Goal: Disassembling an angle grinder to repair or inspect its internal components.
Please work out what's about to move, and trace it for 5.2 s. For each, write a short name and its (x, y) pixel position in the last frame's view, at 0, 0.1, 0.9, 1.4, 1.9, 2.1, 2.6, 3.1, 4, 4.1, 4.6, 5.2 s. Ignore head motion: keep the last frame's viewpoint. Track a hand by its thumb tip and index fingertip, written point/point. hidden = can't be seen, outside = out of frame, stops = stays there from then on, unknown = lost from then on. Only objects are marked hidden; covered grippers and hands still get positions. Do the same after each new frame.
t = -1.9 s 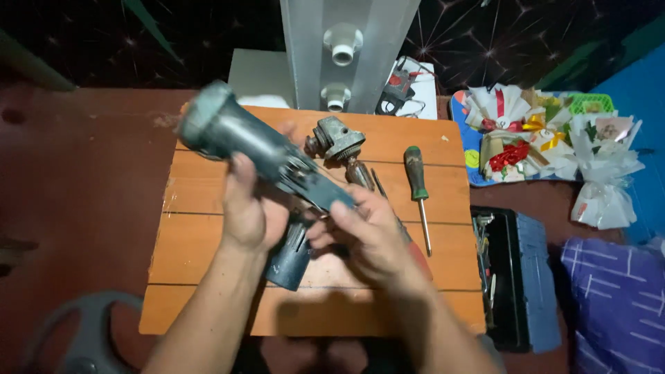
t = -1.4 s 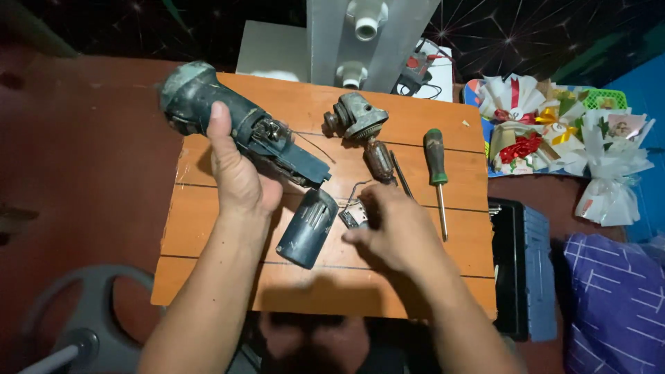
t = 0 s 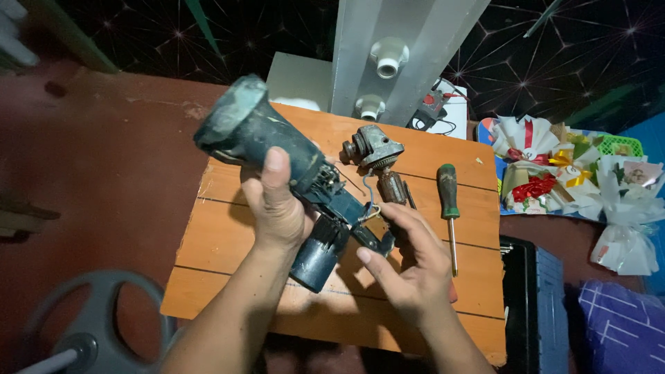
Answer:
dark teal grinder motor housing: (281, 151) (287, 152) (302, 157) (309, 159) (329, 164) (339, 166) (334, 173) (343, 173) (344, 177) (343, 177) (340, 176) (349, 175)
black switch module with wires: (372, 239) (371, 238) (369, 238) (383, 223) (398, 223) hidden hidden hidden hidden hidden hidden hidden
left hand: (277, 157)/(293, 148) (286, 158)/(289, 140) (303, 159)/(304, 144) (317, 153)/(324, 149) (339, 162)/(335, 152) (349, 165)/(336, 149) (339, 168)/(332, 160) (371, 209)/(344, 161) (376, 219)/(333, 161) (378, 218)/(333, 159) (375, 221)/(330, 157) (380, 227)/(338, 169)
right hand: (365, 254)/(383, 207) (364, 254)/(380, 209) (361, 259)/(373, 212) (363, 242)/(383, 203) (388, 229)/(388, 221) (384, 222)/(376, 209) (381, 213)/(371, 203) (387, 218)/(376, 223) (402, 224)/(410, 207) (403, 226)/(406, 213) (398, 224)/(398, 218) (403, 225)/(401, 223)

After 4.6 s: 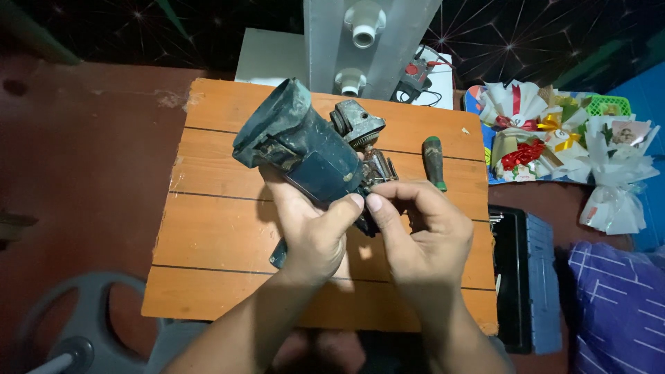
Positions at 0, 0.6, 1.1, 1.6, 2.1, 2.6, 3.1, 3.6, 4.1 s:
dark teal grinder motor housing: (308, 156) (319, 154) (322, 155) (319, 160) (330, 148) (278, 131) (263, 122) (263, 125) (275, 130)
red-handled screwdriver: hidden hidden hidden hidden hidden (448, 237) (395, 271) stops
left hand: (351, 203)/(295, 136) (356, 209)/(305, 149) (355, 208)/(304, 132) (356, 196)/(305, 143) (364, 181)/(316, 134) (310, 172)/(283, 116) (314, 179)/(267, 116) (316, 183)/(267, 113) (319, 184)/(276, 116)
right hand: (375, 204)/(375, 198) (380, 205)/(379, 203) (382, 204)/(383, 203) (376, 193)/(371, 200) (387, 184)/(390, 176) (444, 254)/(453, 242) (404, 319)/(401, 278) (402, 324)/(410, 282) (400, 319)/(410, 281)

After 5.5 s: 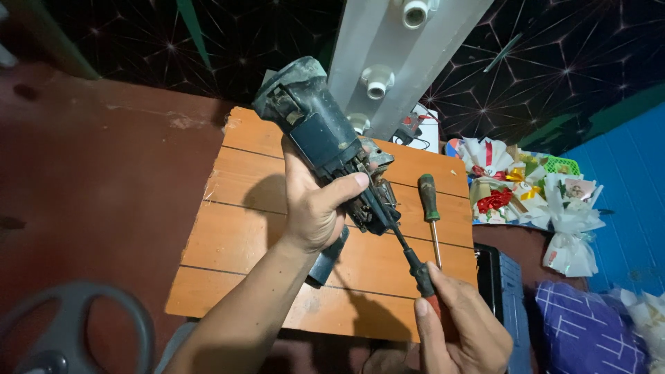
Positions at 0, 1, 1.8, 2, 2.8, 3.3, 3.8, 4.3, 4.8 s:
dark teal grinder motor housing: (322, 135) (326, 136) (319, 137) (316, 137) (321, 139) (317, 138) (317, 138) (320, 143) (313, 147)
red-handled screwdriver: (416, 266) (416, 264) (420, 269) (419, 268) (420, 270) (430, 267) (432, 272) (428, 274) (478, 257)
left hand: (357, 183)/(323, 124) (357, 179)/(331, 124) (356, 183)/(323, 122) (358, 184)/(318, 122) (355, 188)/(329, 125) (356, 183)/(328, 125) (359, 188)/(329, 124) (362, 192)/(331, 129) (346, 175)/(329, 132)
right hand: (420, 306)/(430, 272) (420, 300)/(428, 263) (428, 316)/(438, 284) (428, 319)/(441, 284) (429, 319)/(440, 285) (439, 320)/(453, 285) (441, 322)/(455, 291) (436, 325)/(449, 292) (469, 301)/(487, 265)

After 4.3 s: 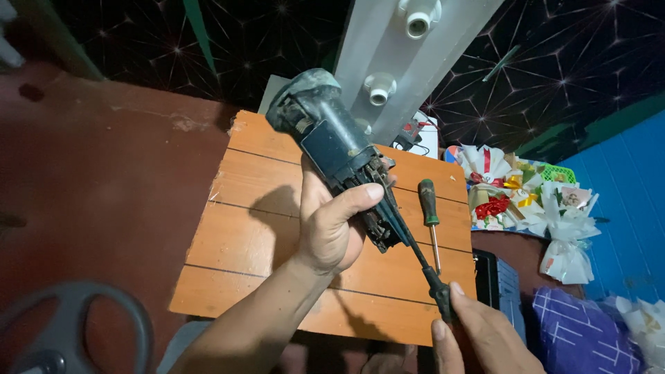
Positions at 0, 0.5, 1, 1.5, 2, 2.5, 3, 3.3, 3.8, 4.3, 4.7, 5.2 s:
dark teal grinder motor housing: (334, 149) (327, 152) (310, 147) (298, 154) (305, 156) (327, 169) (303, 158) (303, 163) (331, 174) (263, 144) (240, 147) (270, 147)
black switch module with wires: hidden hidden (391, 228) (391, 228) (391, 228) (391, 228) (391, 228) (391, 228) (391, 228) (391, 228) (391, 228) (409, 218)
red-handled screwdriver: (432, 278) (481, 263) (443, 277) (411, 286) (444, 285) (387, 273) (438, 239) (413, 252) (415, 252) (417, 252) (417, 252) hidden
left hand: (373, 196)/(344, 135) (359, 180)/(342, 138) (325, 174)/(298, 125) (306, 177)/(287, 139) (284, 161)/(297, 133) (331, 188)/(328, 152) (271, 146)/(311, 124) (283, 150)/(331, 129) (333, 170)/(327, 160) (241, 131)/(266, 134) (223, 132)/(242, 136) (251, 135)/(274, 136)
right hand: (441, 329)/(454, 297) (473, 306)/(491, 270) (450, 301)/(456, 271) (451, 329)/(433, 298) (440, 331)/(457, 273) (379, 240)/(392, 216) (416, 247)/(437, 258) (407, 273)/(423, 256) (367, 229)/(364, 233) (439, 201)/(437, 214) (406, 229)/(407, 217) (390, 225)/(407, 224)

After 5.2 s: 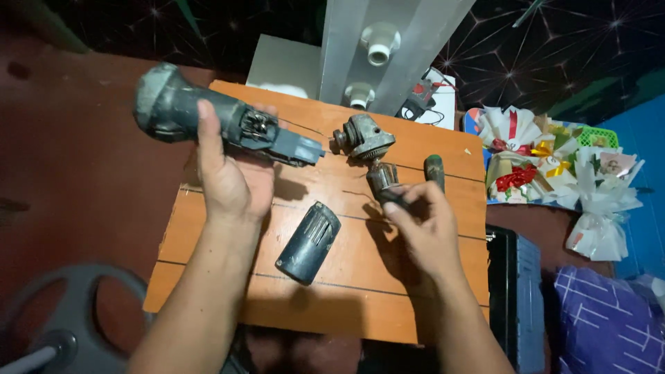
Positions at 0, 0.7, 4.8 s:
dark teal grinder motor housing: (223, 122) (294, 137) (293, 132)
black switch module with wires: (401, 202) (389, 216) (371, 231)
left hand: (193, 108)/(231, 107) (297, 135)/(310, 130) (272, 136)/(337, 135)

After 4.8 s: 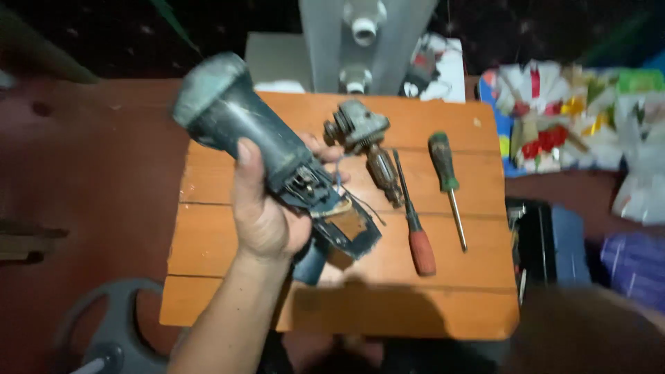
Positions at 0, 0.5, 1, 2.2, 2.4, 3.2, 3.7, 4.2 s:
dark teal grinder motor housing: (262, 143) (269, 158) (248, 142) (274, 132) (268, 131) (281, 133) (273, 133) (239, 146)
black switch module with wires: (348, 237) (344, 253) (325, 256) (331, 224) (330, 224) (353, 224) (371, 205) (364, 204)
left hand: (238, 150)/(310, 140) (253, 164)/(300, 144) (204, 162)/(269, 118) (226, 133)/(305, 116) (243, 137)/(271, 109) (303, 175)/(282, 105) (302, 165)/(285, 118) (270, 152)/(270, 134)

